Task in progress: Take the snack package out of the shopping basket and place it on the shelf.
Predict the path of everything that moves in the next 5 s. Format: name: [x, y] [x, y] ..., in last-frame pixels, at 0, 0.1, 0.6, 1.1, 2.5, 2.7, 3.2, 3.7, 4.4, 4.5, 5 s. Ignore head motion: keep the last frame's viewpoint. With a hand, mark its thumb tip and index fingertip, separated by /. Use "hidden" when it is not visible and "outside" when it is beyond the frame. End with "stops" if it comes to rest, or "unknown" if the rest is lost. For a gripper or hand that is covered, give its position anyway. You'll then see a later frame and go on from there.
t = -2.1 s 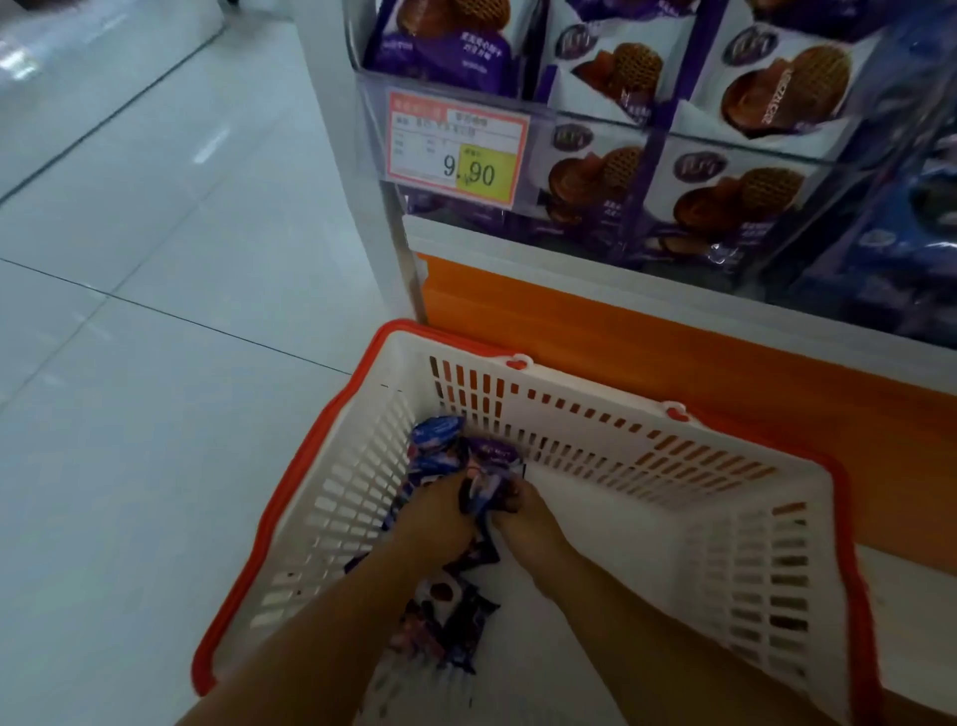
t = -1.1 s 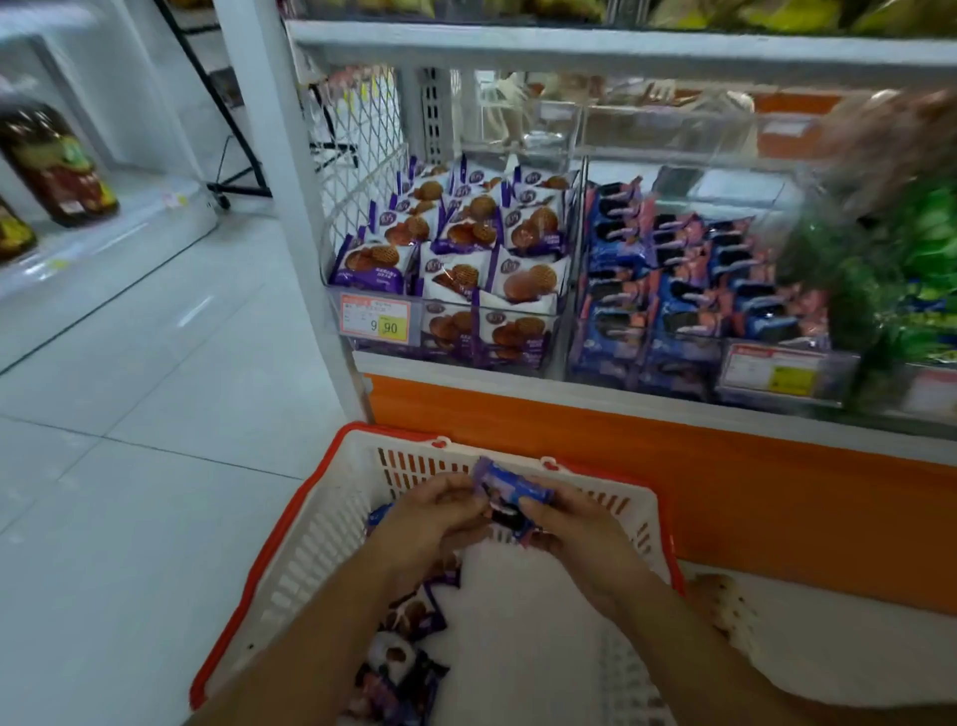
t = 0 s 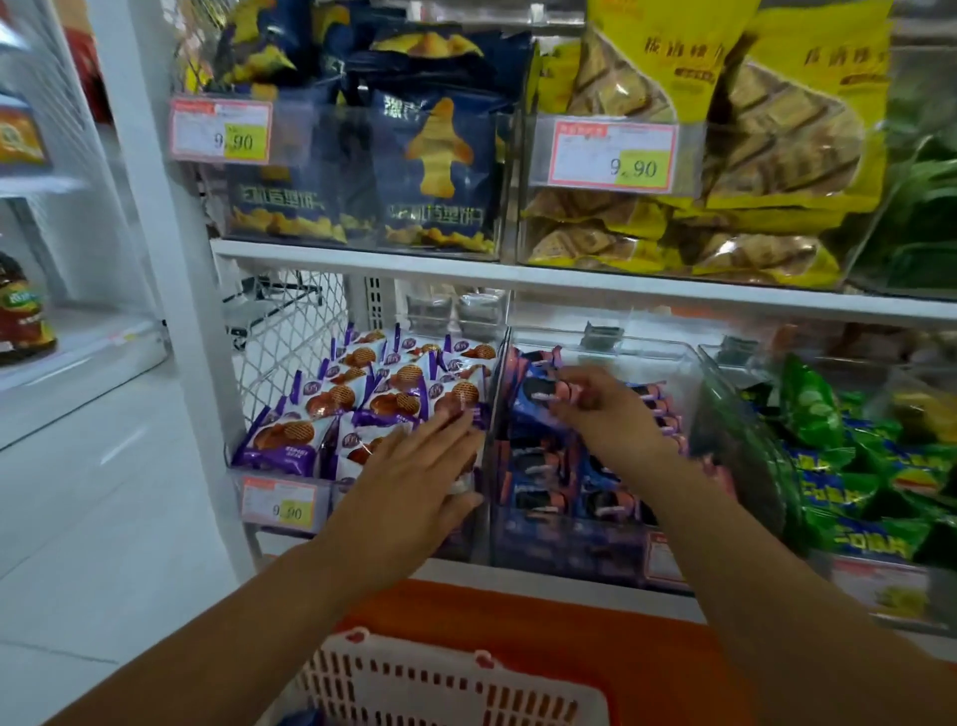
blue and pink cookie packet: [541, 397] [536, 403] [528, 429] stops
purple and white waffle packet: hidden hidden outside outside outside [349, 723] [348, 385] [365, 305] [343, 330] stops
left hand: [494, 491]/[486, 415] [490, 488]/[485, 410] [425, 539]/[434, 474] outside outside outside/[353, 714] [291, 451]/[303, 397] [332, 410]/[340, 367] [300, 530]/[327, 485] [296, 654]/[327, 601] outside
right hand: [557, 408]/[555, 379] [552, 413]/[544, 386] [547, 369]/[544, 337] outside outside/[365, 715] outside/[372, 697] [363, 390]/[361, 358] [366, 303]/[379, 287] [325, 399]/[306, 375] [310, 536]/[299, 520] outside

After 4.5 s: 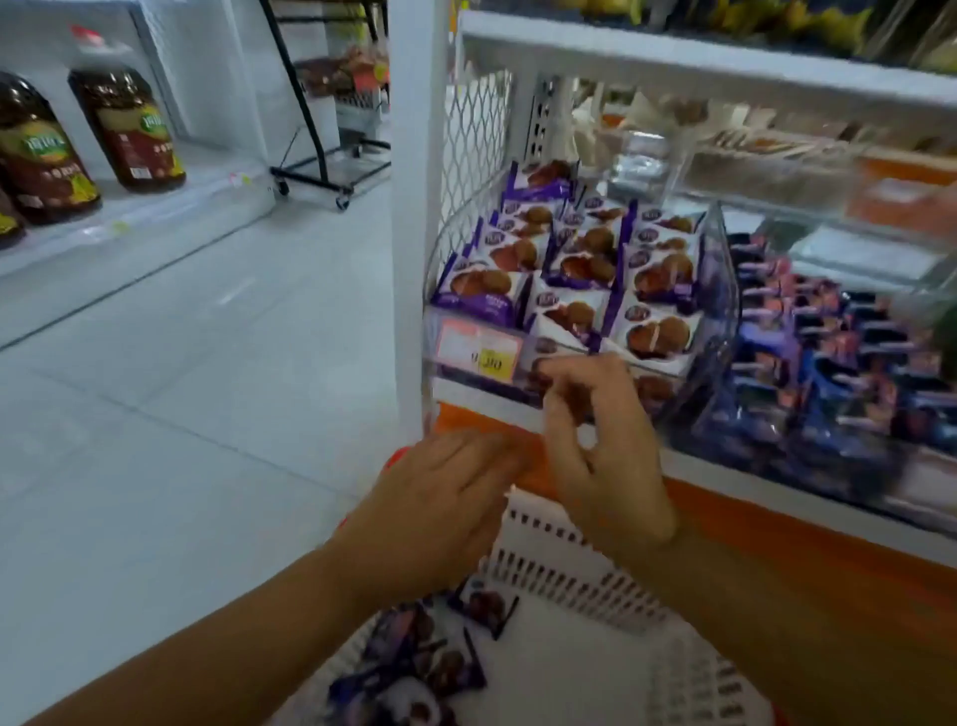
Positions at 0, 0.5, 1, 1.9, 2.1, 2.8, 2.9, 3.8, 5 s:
purple and white waffle packet: [486, 605] [486, 605] [486, 664] [504, 617] [513, 601] [548, 192] [540, 190] [526, 208] [526, 208]
purple and white waffle packet: [449, 663] [449, 663] [449, 663] [449, 663] [449, 663] [449, 663] [449, 663] [449, 663] [502, 672]
left hand: [494, 514]/[518, 473] [431, 684]/[435, 635] [425, 671]/[429, 640] [483, 587]/[498, 578] [484, 571]/[502, 572] [465, 347]/[470, 283] [463, 348]/[469, 291] [456, 630]/[465, 578] [485, 658]/[478, 667]
right hand: [536, 409]/[525, 390] [513, 680]/[505, 617] [498, 700]/[490, 651] [525, 608]/[517, 585] [533, 594]/[521, 575] [556, 177]/[563, 160] [548, 179]/[561, 163] [522, 594]/[521, 563] [498, 724]/[508, 627]

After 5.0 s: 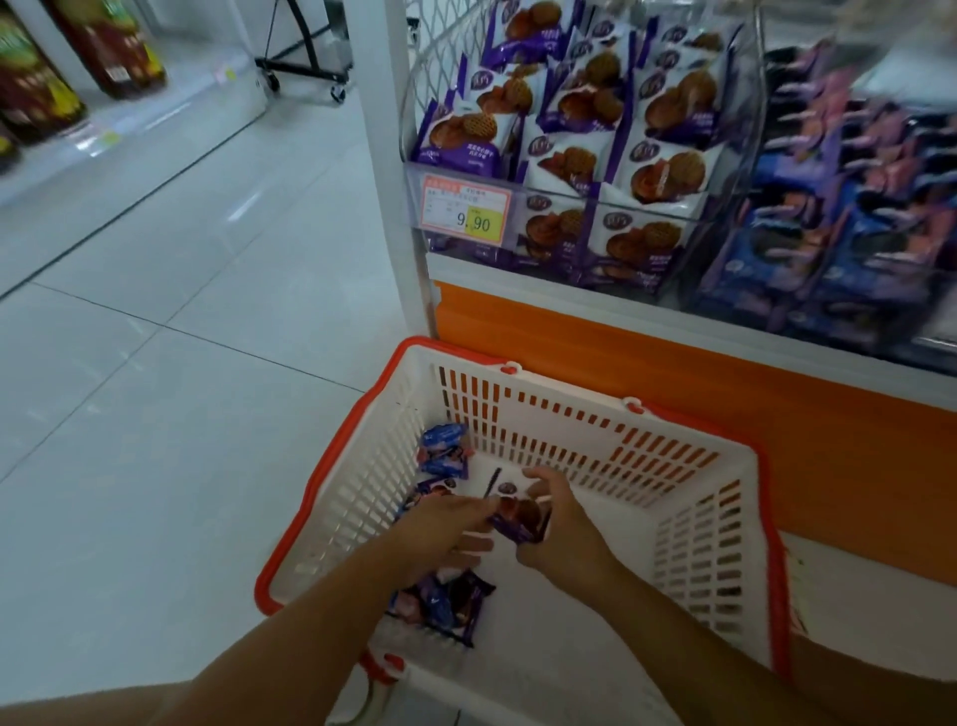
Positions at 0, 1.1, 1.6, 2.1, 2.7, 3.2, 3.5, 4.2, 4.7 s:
purple and white waffle packet: [517, 507] outside [507, 51] [514, 32] stops
purple and white waffle packet: [439, 559] [439, 559] [439, 559] [439, 559] [439, 559] [466, 548] [529, 484] [555, 232] [492, 53]
left hand: [500, 495]/[496, 505] [456, 181]/[449, 110] [449, 206]/[447, 143] [463, 393]/[475, 341] [417, 590]/[424, 538] [440, 550]/[440, 502] [494, 493]/[495, 474] [481, 220]/[501, 221] [430, 208]/[429, 135]
right hand: [514, 546]/[521, 471] [577, 3]/outside [513, 56]/[515, 21] [550, 243]/[539, 220] [450, 591]/[442, 519] [477, 545]/[484, 535] [550, 479]/[537, 462] [571, 218]/[581, 159] [494, 65]/[515, 42]

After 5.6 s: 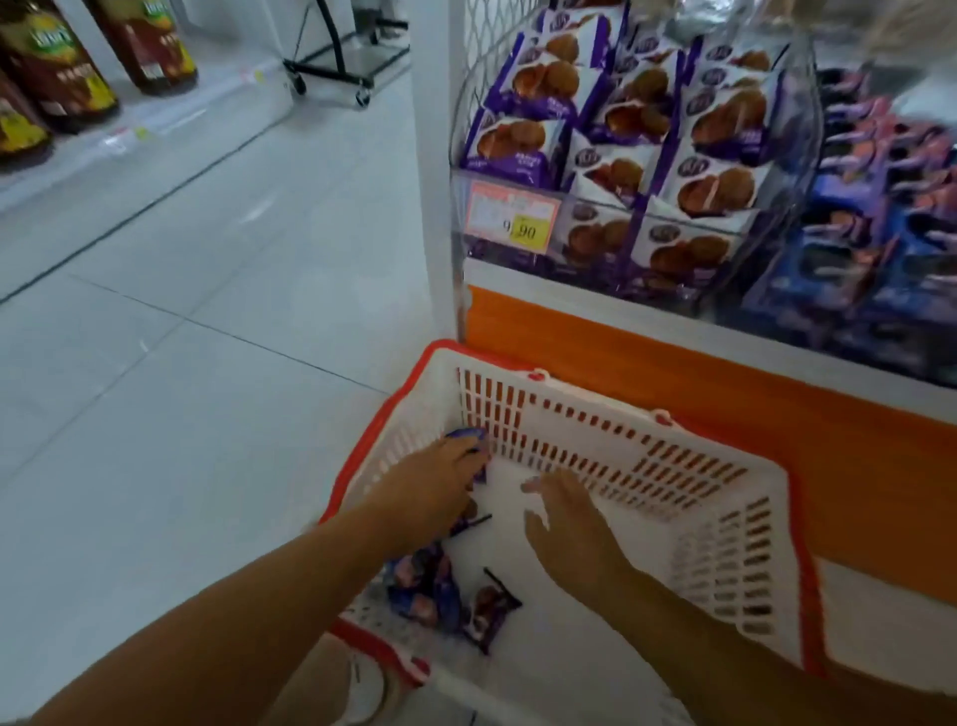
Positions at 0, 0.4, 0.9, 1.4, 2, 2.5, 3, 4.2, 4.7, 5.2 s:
purple and white waffle packet: [489, 609] [489, 609] [536, 591] [580, 514] [647, 282] outside [656, 22] hidden hidden [666, 37]
purple and white waffle packet: [468, 513] [468, 513] [468, 513] [468, 513] [468, 513] [468, 513] [468, 513] [468, 513] [566, 573] [577, 507]
left hand: [462, 496]/[483, 458] [432, 592]/[441, 555] [491, 558]/[474, 531] [553, 504]/[558, 496] [608, 269]/[610, 258] [509, 193]/[507, 151] [508, 188]/[508, 133] [443, 546]/[446, 491] [476, 542]/[476, 493] [584, 496]/[576, 493]
right hand: [524, 522]/[519, 494] [510, 624]/[480, 576] [521, 614]/[542, 584] [560, 533]/[570, 488] [607, 326]/[649, 256] outside [661, 40]/[684, 1] [460, 572]/[459, 505] [558, 585]/[574, 524] [569, 531]/[585, 437]

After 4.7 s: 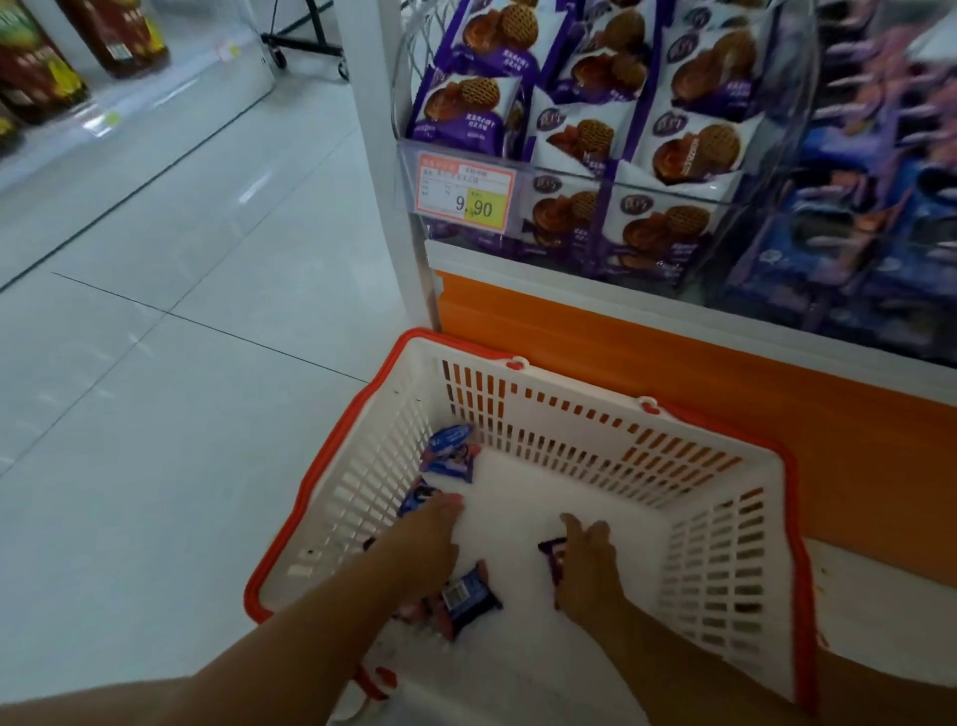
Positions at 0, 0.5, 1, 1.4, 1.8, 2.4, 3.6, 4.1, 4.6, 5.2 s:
purple and white waffle packet: [558, 561] [557, 498] [576, 442] [681, 9] outside stops
blue and pink cookie packet: [465, 599] [465, 599] [465, 599] hidden hidden hidden [509, 604] [558, 495] [579, 481] outside
left hand: [459, 536]/[461, 483] [563, 491]/[558, 486] [566, 445]/[577, 429] [552, 131]/[555, 29] [467, 177]/[470, 108] [457, 170]/[460, 92] [451, 571]/[452, 529] [549, 488]/[543, 473] [582, 487]/[569, 444] [863, 164]/[919, 2]
right hand: [549, 575]/[566, 511] [548, 528]/[567, 426] [590, 453]/[606, 401] [686, 51]/outside outside outside [504, 612]/[513, 600] [580, 484]/[570, 467] [592, 470]/[582, 463] outside

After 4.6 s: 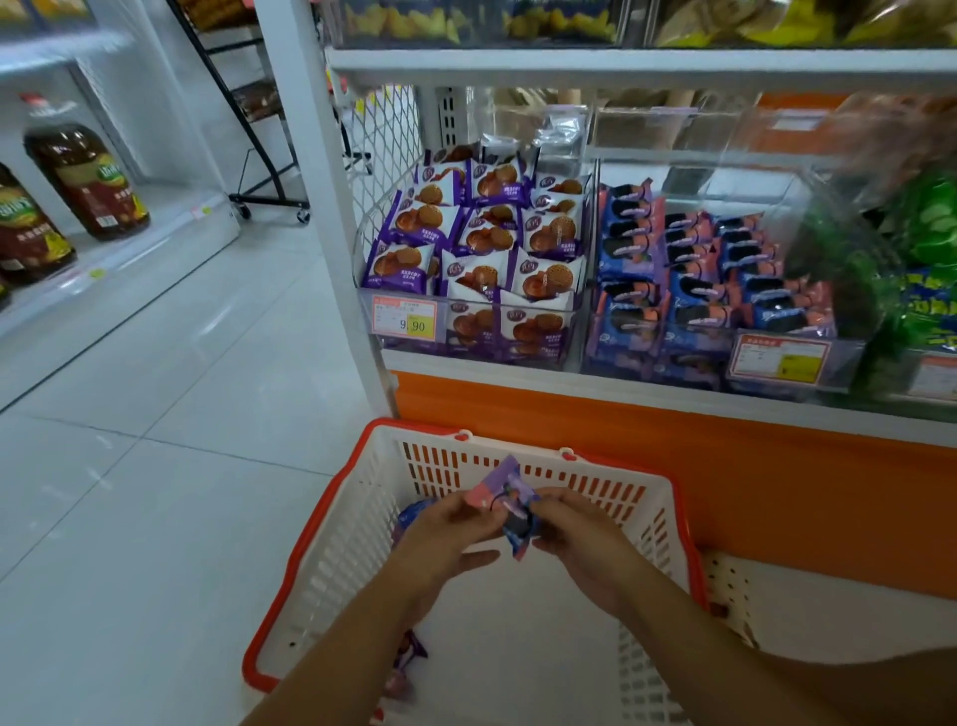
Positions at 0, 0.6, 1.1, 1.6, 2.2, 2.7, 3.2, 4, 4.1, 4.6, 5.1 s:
blue and pink cookie packet: [508, 506] [656, 229] [628, 273] stops
blue and pink cookie packet: [399, 578] [399, 578] [399, 578] [399, 578] [399, 578] [483, 617] [512, 524] [738, 213] [741, 197] [685, 198] [692, 173]
left hand: [508, 506]/[500, 482] [598, 293]/[603, 223] [589, 314]/[608, 250] [432, 549]/[445, 514] [385, 616]/[392, 590] [416, 616]/[410, 602] [502, 514]/[504, 503] [645, 252]/[639, 192] [630, 248]/[627, 194] [613, 252]/[621, 212] [574, 330]/[581, 290]
right hand: [519, 499]/[515, 498] [665, 231]/[673, 225] [639, 268]/[635, 258] [514, 487]/[501, 460] [423, 591]/[396, 556] [476, 631]/[467, 617] [509, 528]/[522, 510] [762, 204]/[754, 187] [757, 183]/[752, 170] [693, 193]/[689, 182] [645, 258]/[634, 233]

